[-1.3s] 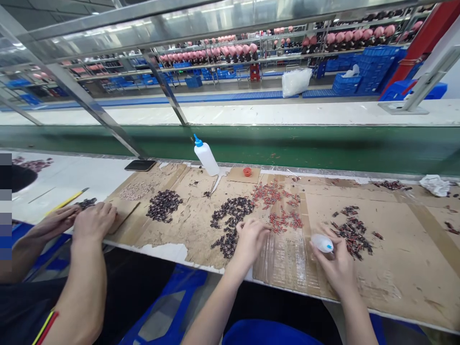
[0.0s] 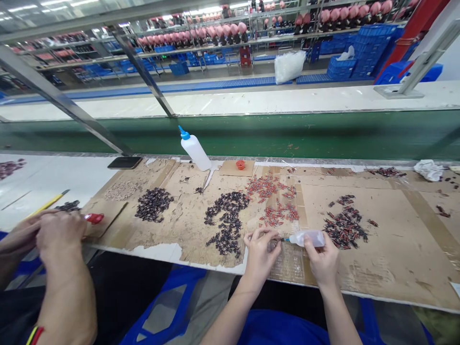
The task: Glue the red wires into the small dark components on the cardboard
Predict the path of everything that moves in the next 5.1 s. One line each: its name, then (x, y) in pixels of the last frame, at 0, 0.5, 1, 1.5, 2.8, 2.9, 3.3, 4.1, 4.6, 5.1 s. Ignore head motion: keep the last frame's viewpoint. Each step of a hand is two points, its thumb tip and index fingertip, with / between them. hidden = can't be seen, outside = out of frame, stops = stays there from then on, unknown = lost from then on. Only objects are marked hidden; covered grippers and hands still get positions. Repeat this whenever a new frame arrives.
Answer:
small glue bottle with blue tip: (307, 239) (307, 239) (320, 228) (307, 226) stops
small dark component: (280, 240) (280, 239) (279, 239) (279, 239) (281, 241) (282, 241) (288, 242) (287, 246) hidden hidden
left hand: (277, 243)/(281, 237) (276, 244)/(281, 237) (274, 241)/(278, 236) (257, 224)/(263, 228) (274, 239)/(282, 241) (276, 239)/(283, 242) (285, 245)/(287, 244) (285, 250)/(287, 246) (250, 235)/(255, 233) (237, 236)/(243, 237)
right hand: (306, 235)/(309, 243) (305, 234)/(309, 242) (316, 234)/(324, 233) (302, 234)/(327, 234) (285, 243)/(284, 242) (286, 243)/(284, 243) (290, 247)/(291, 239) (288, 250)/(285, 247) (342, 238)/(347, 228) (301, 232)/(305, 224)

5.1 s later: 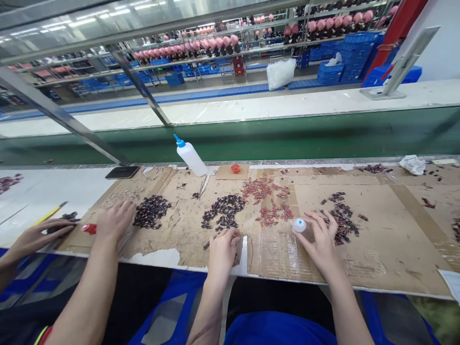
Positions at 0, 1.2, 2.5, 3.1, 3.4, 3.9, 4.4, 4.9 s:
small glue bottle with blue tip: (299, 225) (305, 239) (296, 240) (305, 221) (303, 221) (305, 225) stops
short red wire: hidden hidden hidden hidden hidden (262, 225) (272, 236) (281, 241)
left hand: (234, 238)/(240, 238) (269, 243)/(274, 239) (270, 243)/(274, 238) (259, 225)/(258, 222) (255, 223)/(258, 224) (256, 224)/(262, 226) (271, 241)/(274, 234) (274, 240)/(279, 242)
right hand: (295, 229)/(299, 222) (299, 236)/(301, 243) (293, 236)/(295, 247) (295, 223)/(308, 218) (292, 222)/(303, 219) (295, 244)/(301, 239) (281, 239)/(278, 240) (282, 243)/(281, 246)

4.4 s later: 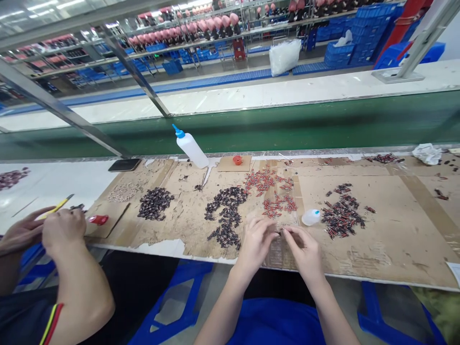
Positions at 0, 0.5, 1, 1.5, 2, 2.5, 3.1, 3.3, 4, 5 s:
small glue bottle with blue tip: (310, 218) (310, 218) (310, 218) (310, 218) (310, 218) (310, 218) (320, 228) (320, 229) (301, 227) (303, 227)
small dark component: (280, 231) (284, 234) (282, 234) (280, 238) (293, 236) hidden hidden hidden hidden hidden
small dark component: hidden hidden hidden hidden hidden hidden (259, 226) (277, 230) stops
short red wire: (277, 228) (285, 233) (284, 234) (282, 237) (295, 236) hidden hidden hidden hidden hidden
left hand: (275, 233)/(278, 227) (279, 232)/(283, 234) (280, 237)/(283, 236) (281, 240)/(281, 240) (285, 239)/(285, 229) (234, 225)/(239, 223) (253, 227)/(259, 227) (274, 232)/(278, 233) stops
right hand: (285, 232)/(282, 232) (287, 236)/(285, 238) (285, 238)/(284, 240) (283, 242)/(278, 238) (299, 241)/(295, 238) (302, 227)/(315, 212) (313, 228)/(318, 224) (315, 226)/(316, 226) (296, 222)/(297, 232) (298, 221)/(299, 229)

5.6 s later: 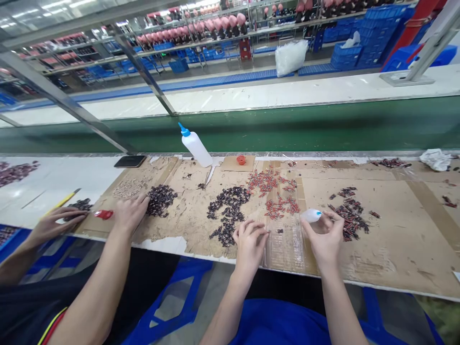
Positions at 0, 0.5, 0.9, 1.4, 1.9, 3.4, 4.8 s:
small glue bottle with blue tip: (310, 216) (308, 216) (308, 216) (308, 216) (308, 216) (308, 216) (314, 230)
left hand: (264, 235)/(267, 235) (278, 239)/(288, 241) (275, 234)/(281, 229) (277, 231)/(282, 232) (280, 234)/(287, 236) (243, 219)/(250, 221) (274, 235)/(276, 231)
right hand: (301, 218)/(322, 214) (286, 242)/(289, 240) (297, 237)/(294, 232) (290, 234)/(288, 233) (288, 237)/(287, 236) (306, 223)/(315, 209) (313, 225)/(313, 226)

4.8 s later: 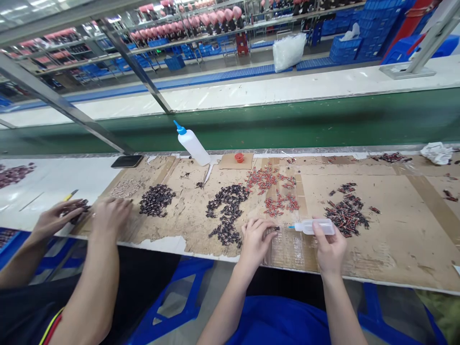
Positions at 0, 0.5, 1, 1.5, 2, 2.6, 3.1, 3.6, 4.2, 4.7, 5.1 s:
small glue bottle with blue tip: (314, 227) (302, 226) (303, 226) (302, 226) (312, 220) (312, 211) stops
small dark component: (277, 228) (277, 228) (277, 228) (277, 229) (277, 229) (277, 229) (283, 228) (284, 229) (285, 232) (284, 233) (300, 234)
short red wire: hidden hidden hidden hidden hidden hidden (284, 226) (285, 228) (286, 231) (287, 232) (303, 234)
left hand: (274, 233)/(276, 229) (273, 232)/(277, 229) (272, 233)/(277, 230) (272, 233)/(277, 230) (264, 220)/(268, 218) (268, 218)/(273, 221) (275, 229)/(282, 230) (275, 231)/(281, 231) (281, 233)/(284, 233) (281, 236)/(285, 234) (288, 238)/(291, 229)
right hand: (313, 222)/(313, 223) (297, 222)/(298, 228) (300, 222)/(300, 229) (299, 222)/(299, 229) (301, 220)/(324, 220) (299, 210)/(322, 200) (287, 231)/(284, 231) (289, 229)/(284, 228) (288, 234)/(284, 232) (288, 237)/(284, 234) (307, 236)/(304, 234)

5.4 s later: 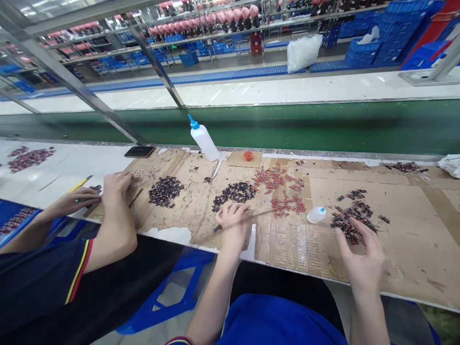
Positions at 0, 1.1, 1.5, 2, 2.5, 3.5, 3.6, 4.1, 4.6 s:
small glue bottle with blue tip: (316, 215) (329, 232) (317, 232) (316, 232) (314, 231) (320, 222) (319, 222) (318, 216) (320, 217)
small dark component: hidden (288, 233) (289, 233) (289, 233) (289, 232) (289, 232) (289, 232) (289, 232) (301, 234)
left hand: (247, 211)/(253, 209) (287, 239)/(288, 233) (284, 236)/(288, 231) (284, 235)/(288, 232) (284, 234)/(287, 232) (269, 228)/(275, 223) (266, 227)/(273, 223) (276, 219)/(281, 219) (295, 225)/(299, 228)
right hand: (338, 228)/(345, 219) (331, 226)/(328, 231) (314, 227)/(316, 235) (315, 226)/(315, 232) (311, 226)/(312, 233) (310, 225)/(331, 227) (307, 223)/(327, 222) (310, 221)/(333, 213) (308, 234)/(301, 231)

